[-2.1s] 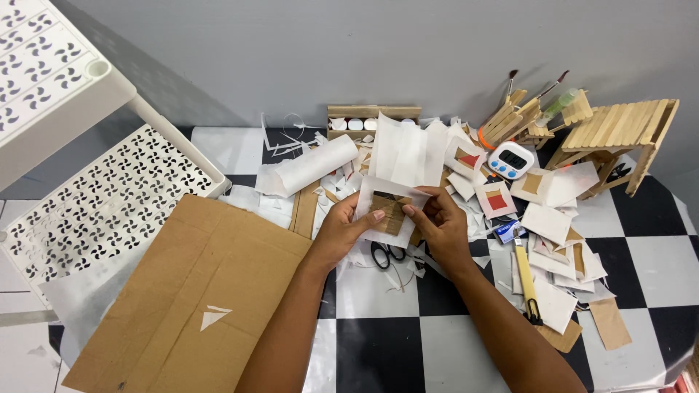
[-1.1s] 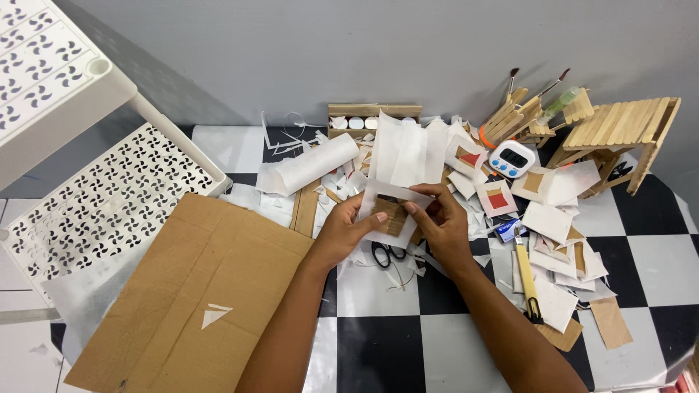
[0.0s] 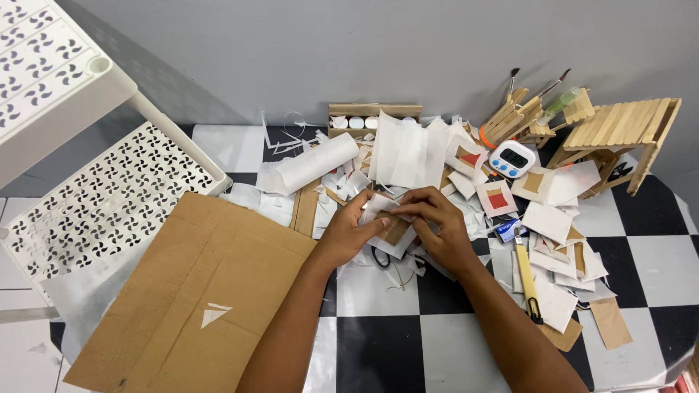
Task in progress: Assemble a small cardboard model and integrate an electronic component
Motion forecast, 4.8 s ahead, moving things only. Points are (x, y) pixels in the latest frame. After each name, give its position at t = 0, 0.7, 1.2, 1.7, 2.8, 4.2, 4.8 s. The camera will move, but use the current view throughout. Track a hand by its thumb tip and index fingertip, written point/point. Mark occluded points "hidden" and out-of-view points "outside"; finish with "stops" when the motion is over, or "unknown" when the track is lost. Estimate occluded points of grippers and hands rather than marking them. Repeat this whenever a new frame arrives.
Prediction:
white paper sleeve with cardboard square: (390, 225) (388, 221) (387, 219) (386, 208) (377, 208) (372, 210) (343, 196)
left hand: (387, 219)/(392, 199) (387, 215)/(388, 199) (389, 213)/(386, 199) (386, 209)/(385, 196) (384, 204)/(380, 192) (390, 209)/(385, 201) (362, 183)/(351, 183)
right hand: (411, 213)/(395, 209) (408, 207)/(410, 191) (404, 212)/(411, 199) (411, 202)/(403, 196) (398, 212)/(393, 192) (392, 220)/(392, 196) (413, 213)/(420, 191)

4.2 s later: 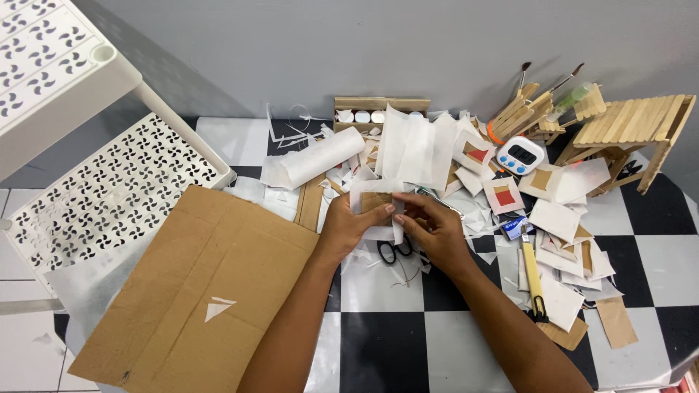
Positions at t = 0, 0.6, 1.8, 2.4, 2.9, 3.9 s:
white paper sleeve with cardboard square: (377, 207) (349, 192) (362, 202) (364, 202) (369, 205) (371, 206)
small green and metal stapler: hidden (430, 205) (410, 204) (409, 202) (410, 206) (412, 207)
left hand: (396, 206)/(391, 198) (368, 180)/(357, 179) (388, 192)/(379, 188) (386, 194)/(380, 189) (389, 201)/(384, 195) (385, 201)/(384, 196)
right hand: (398, 218)/(398, 193) (419, 210)/(426, 188) (400, 216)/(399, 188) (412, 205)/(396, 188) (414, 213)/(418, 185) (416, 213)/(422, 190)

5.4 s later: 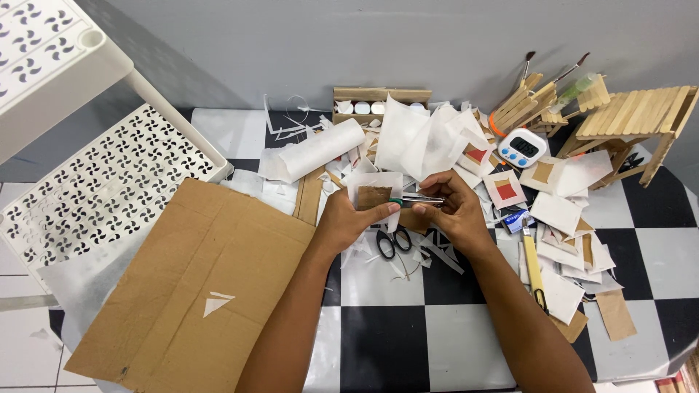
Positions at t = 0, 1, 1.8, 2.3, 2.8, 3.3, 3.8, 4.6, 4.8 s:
white paper sleeve with cardboard square: (375, 198) (371, 191) (380, 185) (395, 197) (388, 191) (393, 195) (396, 190) stops
small green and metal stapler: (415, 201) (418, 190) (455, 198) (446, 208) (456, 203) (438, 201) (439, 198) stops
left hand: (396, 207)/(388, 194) (374, 183)/(375, 180) (380, 180)/(366, 176) (396, 197)/(384, 188) (386, 193)/(379, 177) (397, 200)/(384, 193) (401, 210)/(391, 191) (400, 205)/(395, 191) (397, 203)/(392, 193)
right hand: (417, 206)/(425, 183) (418, 195)/(423, 183) (419, 198)/(415, 190) (406, 201)/(407, 195) (422, 199)/(416, 195) (398, 211)/(409, 200) (406, 200)/(418, 205) (411, 201)/(420, 209) (412, 201)/(419, 210)

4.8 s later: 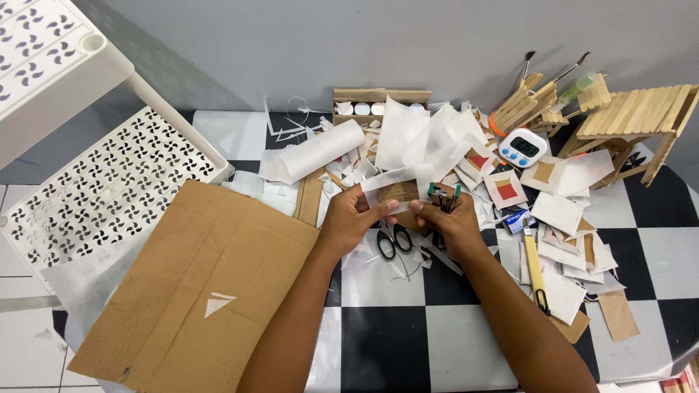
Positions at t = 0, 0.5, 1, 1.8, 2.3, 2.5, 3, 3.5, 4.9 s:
white paper sleeve with cardboard square: (396, 191) (391, 187) (383, 179) (376, 172) (380, 174) (383, 177) (391, 182) (397, 176) (399, 177)
small green and metal stapler: (443, 200) (442, 195) (439, 186) (419, 195) (404, 206) (403, 208) (402, 206) (409, 199) (405, 201)
left hand: (396, 204)/(392, 194) (392, 198)/(385, 196) (386, 191)/(377, 192) (379, 183)/(370, 187) (380, 187)/(373, 188) (384, 189)/(378, 186) (389, 193)/(383, 191) (393, 195)/(388, 178) (392, 198)/(388, 188)
right hand: (411, 202)/(419, 212) (413, 193)/(420, 204) (422, 190)/(420, 180) (404, 204)/(412, 188) (398, 210)/(394, 221) (401, 209)/(395, 217) (399, 205)/(396, 221) (405, 198)/(395, 226) (402, 199)/(393, 227)

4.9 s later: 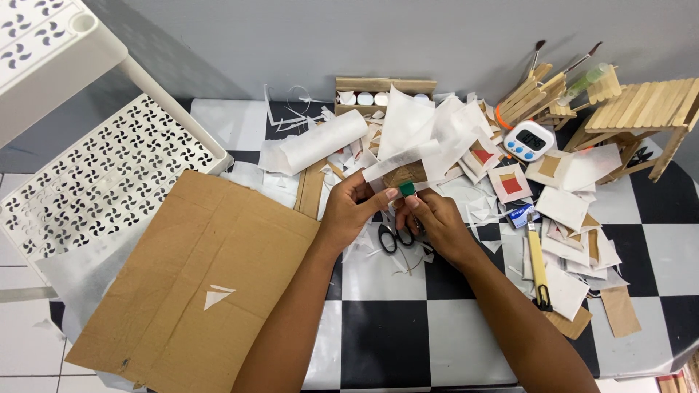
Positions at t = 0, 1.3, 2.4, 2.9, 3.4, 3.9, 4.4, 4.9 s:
white paper sleeve with cardboard square: (403, 170) (394, 180) (375, 162) (386, 175) (395, 178) (390, 183) (390, 176) (375, 171)
small green and metal stapler: (408, 194) (403, 198) (426, 186) (440, 185) (442, 184) (443, 180) (454, 178) (437, 185)
left hand: (395, 192)/(391, 181) (405, 199)/(398, 186) (377, 177)/(364, 158) (388, 188)/(376, 165) (392, 187)/(384, 165) (383, 191)/(380, 180) (347, 170)/(359, 142) (365, 171)/(358, 152)
right hand: (406, 193)/(395, 221) (403, 204)/(406, 224) (429, 185)/(410, 186) (411, 192)/(420, 193) (415, 194)/(421, 202) (437, 181)/(425, 192) (418, 188)/(436, 186) (423, 189)/(436, 169)

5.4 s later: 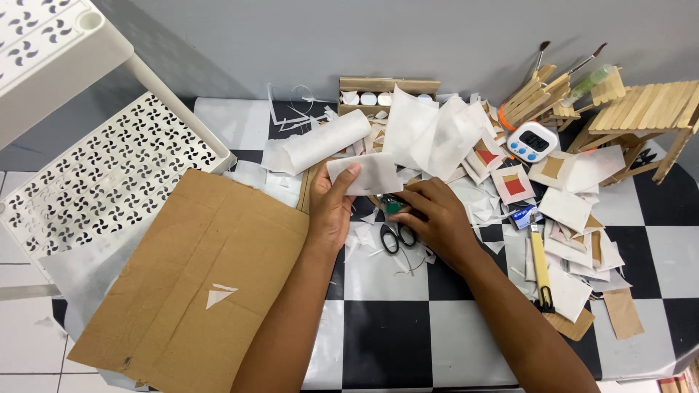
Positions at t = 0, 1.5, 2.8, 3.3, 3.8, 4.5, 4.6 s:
white paper sleeve with cardboard square: (365, 175) (398, 190) (399, 189) (400, 188) (399, 187) (406, 184) (404, 184)
small green and metal stapler: (394, 205) hidden hidden (419, 217) stops
left hand: (356, 165)/(349, 160) (402, 196)/(398, 202) (406, 190)/(395, 201) (412, 201)/(395, 189) (404, 200)/(392, 189) (413, 204)/(402, 186) (410, 202)/(399, 184)
right hand: (390, 212)/(394, 192) (419, 190)/(429, 188) (419, 198)/(416, 187) (412, 202)/(414, 194) (410, 200)/(414, 189) (422, 190)/(418, 191) (420, 191)/(416, 190)

